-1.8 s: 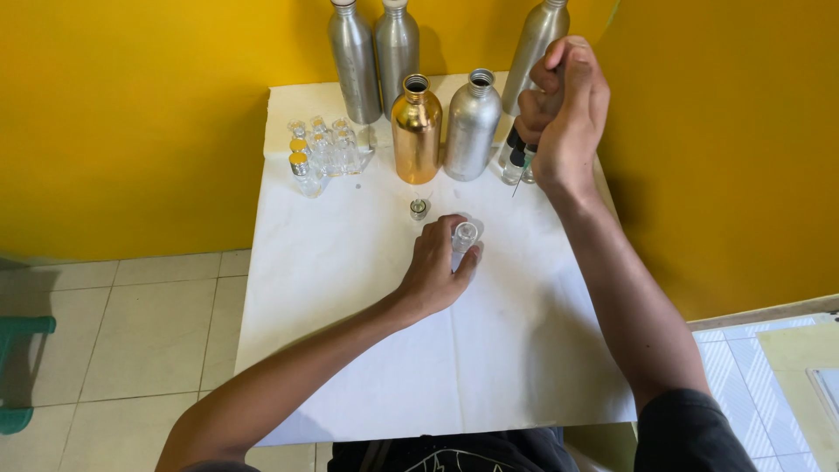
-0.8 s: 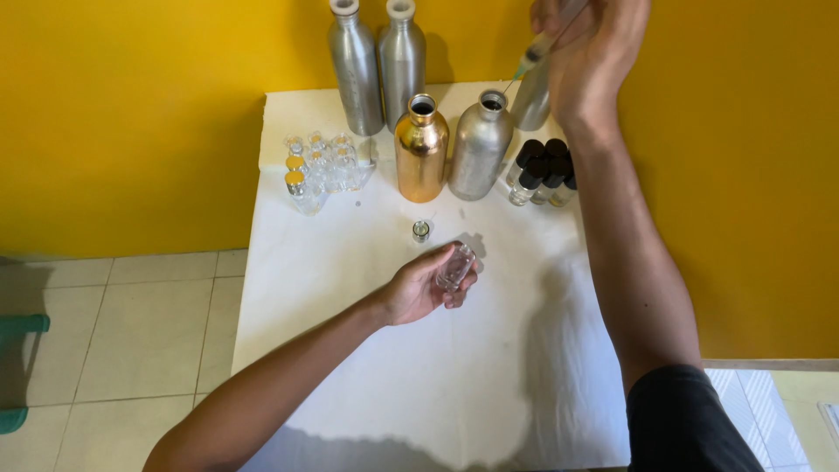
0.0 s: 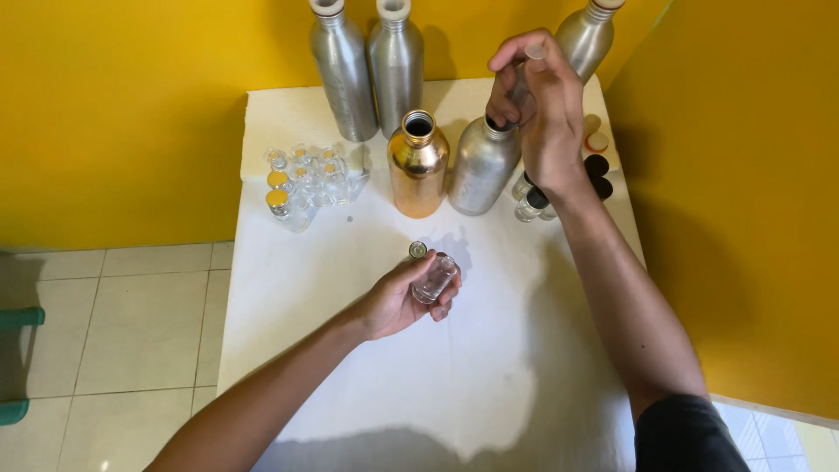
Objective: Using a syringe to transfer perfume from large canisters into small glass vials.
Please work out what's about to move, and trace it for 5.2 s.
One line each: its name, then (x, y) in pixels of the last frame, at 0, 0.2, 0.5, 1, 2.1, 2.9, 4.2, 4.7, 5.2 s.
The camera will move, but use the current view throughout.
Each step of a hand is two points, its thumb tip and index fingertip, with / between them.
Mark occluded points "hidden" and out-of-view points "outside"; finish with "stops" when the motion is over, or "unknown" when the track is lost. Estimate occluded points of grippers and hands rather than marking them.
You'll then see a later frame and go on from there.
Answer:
clear plastic syringe with needle: (520, 92) (514, 92) (514, 86) (516, 86) (517, 76) (523, 80) (530, 72) (556, 56) (528, 68)
small clear glass perfume bottle: (434, 278) (436, 277) (436, 280) (441, 283) (441, 283) (445, 289) stops
left hand: (433, 250)/(454, 284) (432, 251)/(460, 278) (433, 252)/(459, 283) (440, 258)/(463, 288) (441, 261)/(464, 285) (446, 268)/(464, 290) stops
right hand: (531, 63)/(498, 65) (530, 59)/(492, 57) (528, 56)/(498, 56) (539, 41)/(508, 52) (529, 48)/(500, 21) (546, 46)/(509, 50) (555, 35)/(526, 54) (598, 20)/(558, 29) (553, 33)/(519, 45)

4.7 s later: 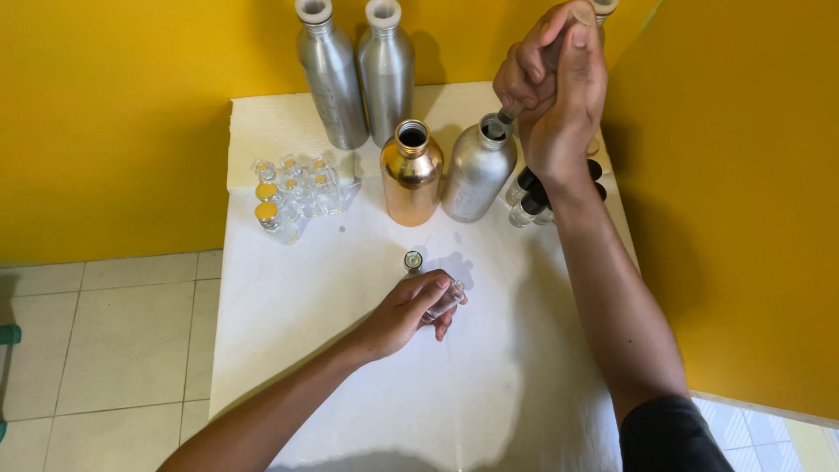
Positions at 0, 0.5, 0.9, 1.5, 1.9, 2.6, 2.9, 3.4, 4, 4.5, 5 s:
clear plastic syringe with needle: (545, 68) (518, 80) (508, 78) (525, 93) (530, 92) (555, 202) (543, 271) (549, 284) (516, 314) (528, 319) (532, 312)
small clear glass perfume bottle: (442, 302) (440, 301) (441, 301) (438, 297) (438, 314) (434, 330) (430, 332) (439, 338) (439, 352) (443, 350) (448, 350)
left hand: (443, 280)/(462, 303) (442, 280)/(460, 303) (442, 281)/(460, 304) (439, 279)/(457, 299) (440, 294)/(444, 316) (431, 308)/(443, 321) (429, 306)/(442, 320) (441, 317)/(448, 330) (447, 329)/(447, 345) (457, 345)/(454, 349) (452, 333)/(469, 351)
right hand: (585, 35)/(546, 43) (542, 46)/(509, 57) (531, 44)/(501, 65) (570, 57)/(516, 21) (543, 68)/(524, 56) (639, 188)/(560, 195) (634, 251)/(564, 283) (638, 269)/(568, 300) (597, 283)/(534, 324) (610, 299)/(546, 323) (603, 293)/(549, 318)

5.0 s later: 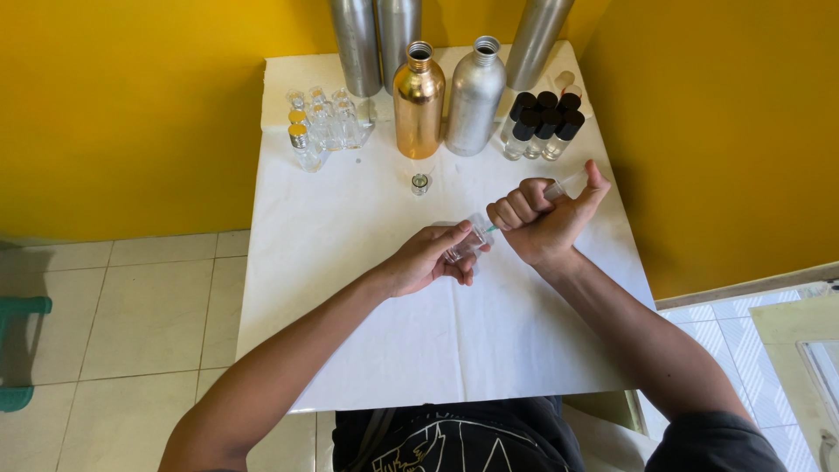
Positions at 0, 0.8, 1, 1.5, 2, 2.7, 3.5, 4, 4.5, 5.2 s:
clear plastic syringe with needle: (539, 199) (543, 197) (545, 197) (540, 200) (530, 195) (499, 162) (463, 142) (454, 152) (465, 155) (472, 139)
small clear glass perfume bottle: (465, 243) (468, 244) (467, 244) (468, 243) (466, 243) (457, 234) (428, 221) (442, 235) stops
left hand: (469, 222)/(484, 247) (466, 220)/(481, 254) (465, 218)/(480, 253) (467, 220)/(480, 251) (469, 224)/(482, 250) (454, 217)/(473, 232) (422, 190)/(438, 235) (428, 198)/(454, 244) (437, 204)/(461, 250) (434, 204)/(458, 247)
right hand: (598, 166)/(554, 209) (598, 164)/(561, 206) (597, 163)/(561, 206) (590, 167)/(558, 208) (592, 161)/(548, 207) (526, 142)/(494, 151) (485, 114)/(471, 112) (465, 128)/(444, 128) (474, 117)/(453, 117) (489, 106)/(464, 106)

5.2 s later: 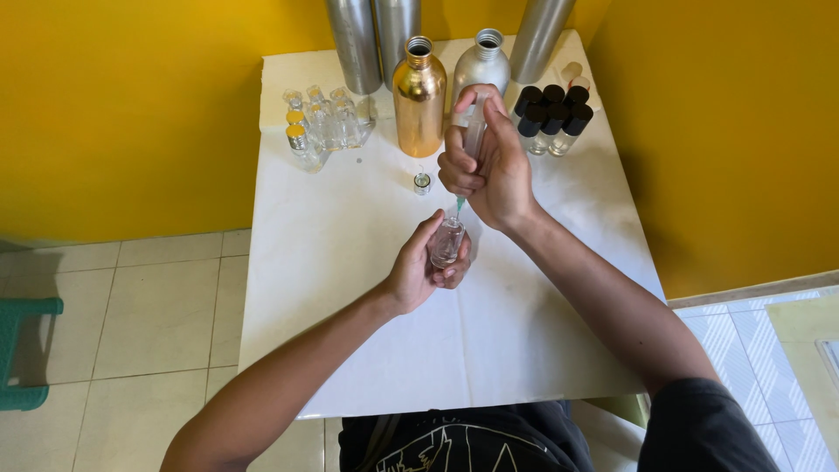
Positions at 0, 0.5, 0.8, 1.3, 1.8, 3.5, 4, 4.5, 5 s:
clear plastic syringe with needle: (473, 142) (489, 156) (478, 141) (467, 146) (463, 152) outside outside outside outside
right hand: (491, 107)/(465, 107) (521, 102)/(507, 152) (507, 103)/(478, 118) (477, 114)/(454, 115) (476, 117)/(446, 124) outside outside outside outside

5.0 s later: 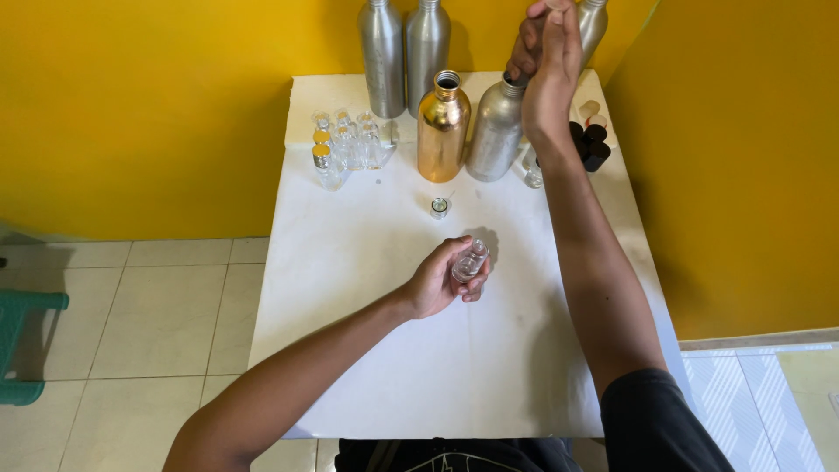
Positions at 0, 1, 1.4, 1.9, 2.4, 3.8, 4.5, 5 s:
clear plastic syringe with needle: (531, 43) (530, 41) (535, 44) (538, 45) (531, 40) (557, 31) (549, 38) (607, 37)
right hand: (555, 15)/(533, 16) (553, 8)/(525, 18) (555, 13)/(533, 10) (563, 8)/(535, 13) (552, 9)/(523, 11) outside (563, 18)/(565, 8) (656, 21)/(622, 32)

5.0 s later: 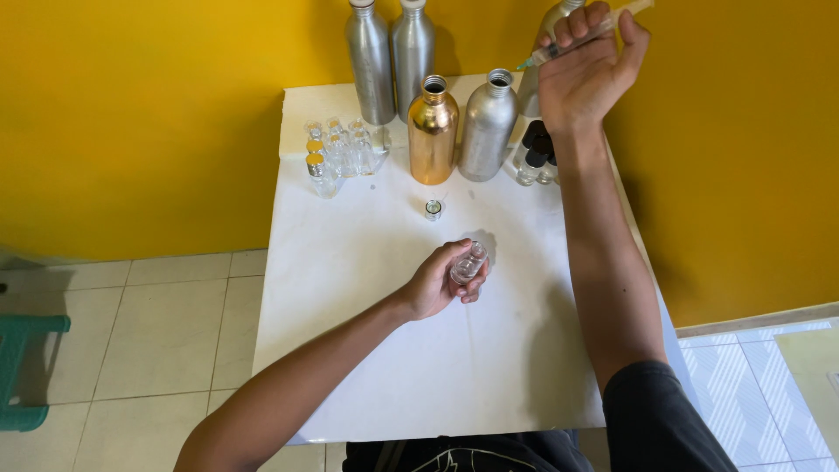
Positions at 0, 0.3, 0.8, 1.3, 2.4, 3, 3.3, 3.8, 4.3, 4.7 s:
clear plastic syringe with needle: (583, 35) (647, 46) (592, 199) (576, 218) (564, 225) (569, 224) (568, 223) (569, 224) (558, 228) (548, 224)
small clear glass perfume bottle: (468, 264) (467, 265) (471, 269) (483, 273) stops
left hand: (467, 242)/(479, 271) (468, 243)/(479, 272) (478, 247)/(488, 274) (490, 257)/(496, 280) (497, 271)/(501, 272) (497, 273)/(495, 270) (486, 254)/(497, 283) (489, 254)/(504, 282) (495, 262)/(498, 273) (487, 253)/(499, 270)
right hand: (629, 18)/(598, 30) (734, 45)/(673, 56) (667, 168)/(610, 213) (654, 189)/(594, 232) (625, 187)/(582, 234) (629, 189)/(591, 230) (620, 188)/(587, 231) (614, 190)/(588, 230) (603, 194)/(575, 234) (606, 192)/(563, 234)

